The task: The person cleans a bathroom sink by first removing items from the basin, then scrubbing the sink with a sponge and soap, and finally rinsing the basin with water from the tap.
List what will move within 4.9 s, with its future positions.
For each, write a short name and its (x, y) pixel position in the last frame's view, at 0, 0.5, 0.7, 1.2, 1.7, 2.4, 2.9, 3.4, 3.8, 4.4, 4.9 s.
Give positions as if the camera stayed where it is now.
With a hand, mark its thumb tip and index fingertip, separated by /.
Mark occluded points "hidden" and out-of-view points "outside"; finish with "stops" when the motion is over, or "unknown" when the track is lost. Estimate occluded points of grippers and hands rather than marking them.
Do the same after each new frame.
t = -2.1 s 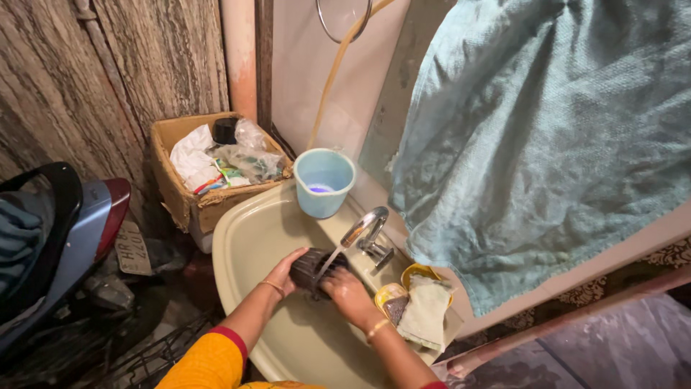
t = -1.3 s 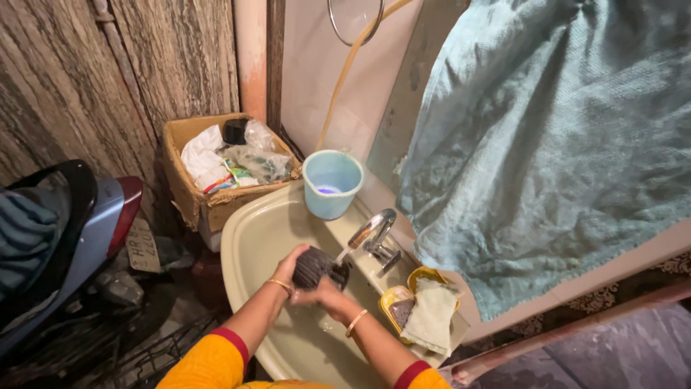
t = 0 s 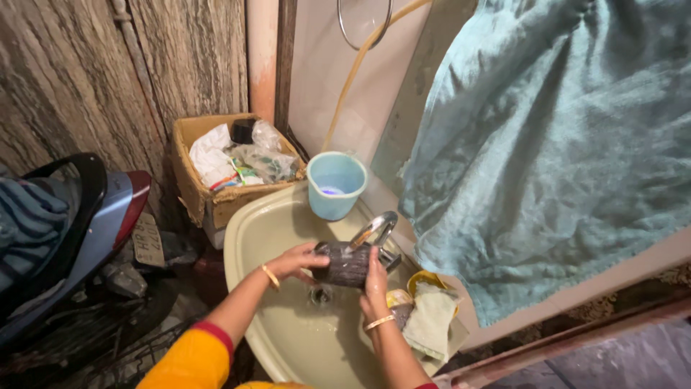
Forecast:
dark ribbed plastic cup: (341, 265) (323, 274) (324, 277) (309, 288) (290, 275) (274, 252) (265, 173) stops
yellow hinged soap case: (412, 294) (412, 294) (412, 294) (412, 294) (412, 294) (412, 294) (412, 294) (412, 294) (426, 310) (383, 325) (359, 314)
pale green sponge pad: (430, 322) (430, 322) (430, 322) (430, 322) (430, 322) (430, 322) (430, 322) (427, 309) (408, 302) (392, 294) (340, 306)
left hand: (328, 262)/(331, 251) (328, 293)/(326, 247) (326, 296)/(322, 251) (316, 308)/(297, 260) (294, 294)/(269, 253) (274, 264)/(248, 232) (337, 237)/(330, 234) (389, 279)/(390, 273) (381, 292)/(382, 290) (358, 303)/(361, 306) (325, 313)/(330, 312)
right hand: (375, 252)/(359, 254) (335, 273)/(315, 279) (330, 272)/(308, 278) (325, 273)/(301, 290) (316, 295)/(304, 305) (308, 294)/(303, 298) (351, 309)/(354, 288) (411, 331)/(417, 308) (398, 329)/(404, 306) (391, 311)/(400, 296) (336, 336)/(341, 314)

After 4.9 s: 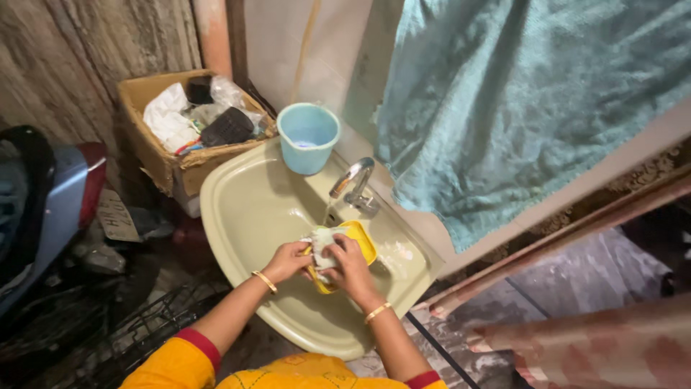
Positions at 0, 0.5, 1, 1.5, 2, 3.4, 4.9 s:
yellow hinged soap case: (344, 252) (309, 259) (296, 245) (296, 245) (283, 252) (307, 256) (265, 235)
pale green sponge pad: (325, 246) (397, 240) (381, 228) (404, 227) (404, 244) (365, 251) (291, 226)
left hand: (312, 258)/(316, 257) (290, 257)/(293, 261) (340, 241)/(347, 234) (344, 240)/(351, 233) (325, 251)/(322, 234) (307, 274)/(306, 247) (266, 234)/(252, 228)
right hand: (325, 275)/(327, 255) (396, 248)/(412, 236) (363, 243)/(373, 226) (390, 244)/(397, 230) (393, 264)/(402, 247) (367, 282)/(360, 256) (292, 233)/(298, 212)

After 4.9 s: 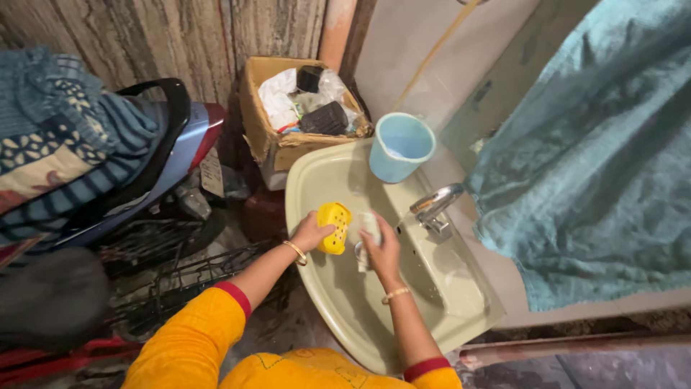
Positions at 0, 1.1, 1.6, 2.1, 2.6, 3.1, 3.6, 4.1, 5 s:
yellow hinged soap case: (333, 228) (227, 279) stops
pale green sponge pad: (369, 229) (336, 260) (367, 230) (319, 207) (358, 246) (406, 295) (406, 256) (419, 234) (465, 266)
chrome tap handle: (442, 228) (442, 228) (442, 228) (442, 228) (442, 228) (459, 225) (441, 231) stops
left hand: (334, 227)/(321, 217) (236, 301)/(244, 268) (316, 218)/(313, 192) (336, 238)/(328, 204) (416, 258)/(433, 238) (458, 241)/(471, 236) (370, 282)/(386, 262) (363, 294)/(367, 255) (403, 310)/(421, 266)
right hand: (363, 235)/(374, 217) (333, 271)/(339, 259) (356, 248)/(362, 227) (303, 238)/(310, 214) (351, 301)/(353, 276) (394, 311)/(398, 307) (411, 275)/(416, 255) (424, 268)/(422, 239) (468, 290)/(474, 268)

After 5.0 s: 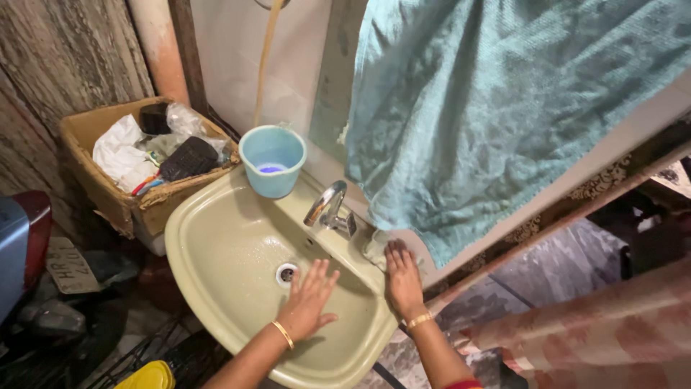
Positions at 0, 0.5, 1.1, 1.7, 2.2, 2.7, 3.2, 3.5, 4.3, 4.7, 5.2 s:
pale green sponge pad: (379, 251) (364, 215) (383, 268) (319, 248) (295, 207) (269, 165) (286, 177) (252, 169) (273, 159) (273, 196) (310, 166)
light blue plastic mug: (272, 160) (272, 160) (272, 160) (272, 160) (272, 156) (161, 177) (135, 152) (130, 149) (129, 141) stops
left hand: (336, 321)/(336, 272) (335, 329)/(334, 282) (329, 322)/(325, 278) (266, 293)/(261, 251) (269, 197)/(272, 168) (186, 203)/(183, 203) (152, 179)/(150, 179) (147, 179)/(146, 174) (237, 260)/(220, 227) (237, 257)/(221, 227) (238, 253)/(223, 229)
right hand: (390, 272)/(387, 249) (372, 223)/(366, 204) (385, 295)/(387, 263) (330, 270)/(314, 247) (292, 230)/(302, 205) (261, 180)/(269, 161) (286, 190)/(294, 171) (251, 184)/(255, 168) (268, 172)/(279, 154) (280, 211)/(274, 191) (304, 177)/(304, 159)

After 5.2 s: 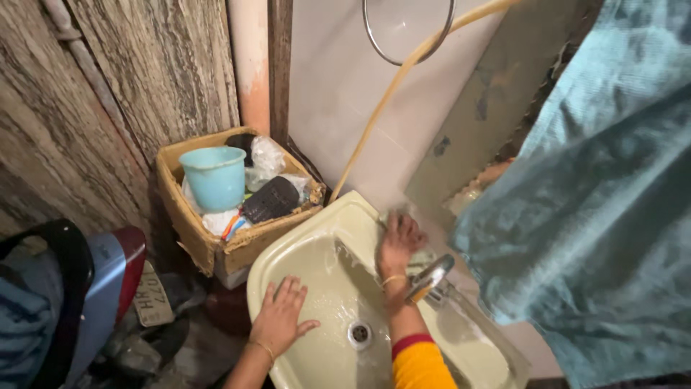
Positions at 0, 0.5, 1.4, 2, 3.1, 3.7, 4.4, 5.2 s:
pale green sponge pad: (397, 221) (380, 203) (279, 253) (321, 233) (334, 288) (274, 271) (406, 338) (326, 285)
left hand: (318, 322)/(301, 287) (317, 320)/(302, 283) (291, 306)/(268, 265) (236, 354)/(214, 313) (279, 348)/(274, 309) (318, 345)/(292, 297) (328, 343)/(303, 307) outside/(204, 351)
right hand: (390, 233)/(392, 212) (375, 221)/(374, 197) (273, 272)/(282, 247) (310, 247)/(320, 224) (323, 313)/(333, 284) (280, 293)/(277, 267) (408, 369)/(397, 341) (310, 307)/(321, 273)

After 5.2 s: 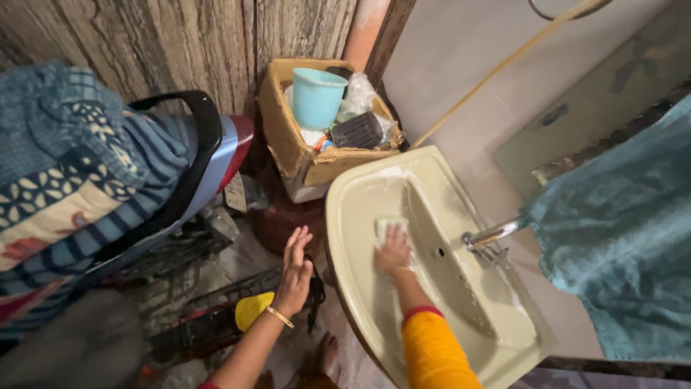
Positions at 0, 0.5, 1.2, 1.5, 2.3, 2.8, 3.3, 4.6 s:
pale green sponge pad: (391, 228) (371, 282) (327, 197) (344, 310) (358, 265) outside (389, 313) outside
left hand: (308, 259)/(309, 231) (310, 259)/(314, 235) (251, 273)/(260, 252) (304, 265)/(313, 243) (347, 345)/(346, 314) (381, 383)/(377, 346) outside/(370, 367) outside
right hand: (371, 241)/(389, 217) (361, 306)/(375, 270) (320, 229)/(316, 208) (373, 350)/(343, 319) (350, 289)/(363, 252) outside (387, 340)/(383, 306) (481, 382)/outside

